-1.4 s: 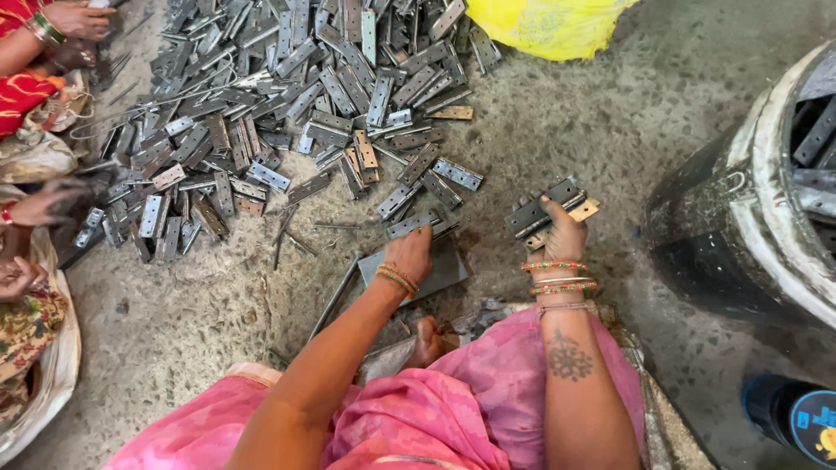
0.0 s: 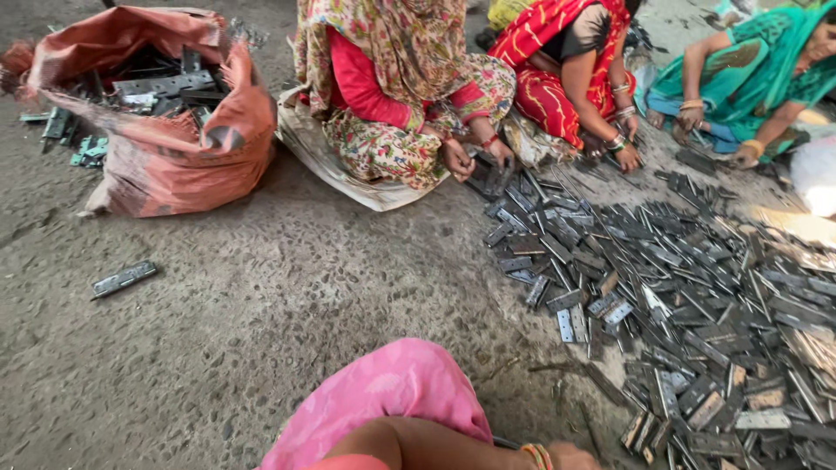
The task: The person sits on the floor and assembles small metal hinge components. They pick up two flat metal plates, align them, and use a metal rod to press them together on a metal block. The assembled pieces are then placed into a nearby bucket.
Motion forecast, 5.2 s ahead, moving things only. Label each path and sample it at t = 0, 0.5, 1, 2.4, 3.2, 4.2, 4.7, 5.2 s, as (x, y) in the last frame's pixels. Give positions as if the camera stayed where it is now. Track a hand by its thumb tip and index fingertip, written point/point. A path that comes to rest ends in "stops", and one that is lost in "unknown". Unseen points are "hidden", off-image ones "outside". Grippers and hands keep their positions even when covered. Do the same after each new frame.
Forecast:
small stack of hinge plates: hidden hidden hidden outside outside (518, 458) outside outside

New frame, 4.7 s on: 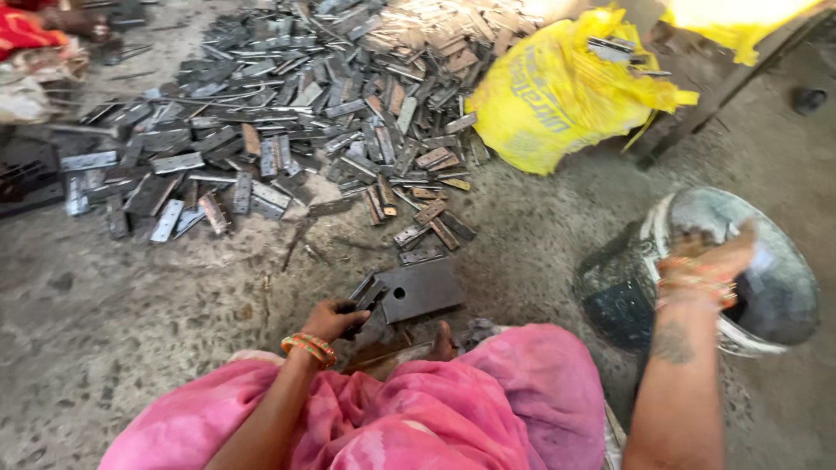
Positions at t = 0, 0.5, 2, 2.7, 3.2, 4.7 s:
small stack of hinge plates: (359, 311) (382, 314) (432, 289) (422, 295) (416, 297) (447, 287)
metal rod: (362, 287) (362, 287) (345, 295) (380, 314) (346, 283) (291, 309)
left hand: (368, 311)/(365, 311) (378, 328)/(368, 310) (334, 313)/(322, 314) (374, 331)/(363, 333) (361, 313)/(358, 311) (323, 318)/(312, 318)
right hand: (749, 226)/(717, 227) (399, 317)/(391, 273) (441, 294)/(445, 282) (428, 305)/(430, 297) (423, 308)/(434, 298) (447, 289)/(456, 288)

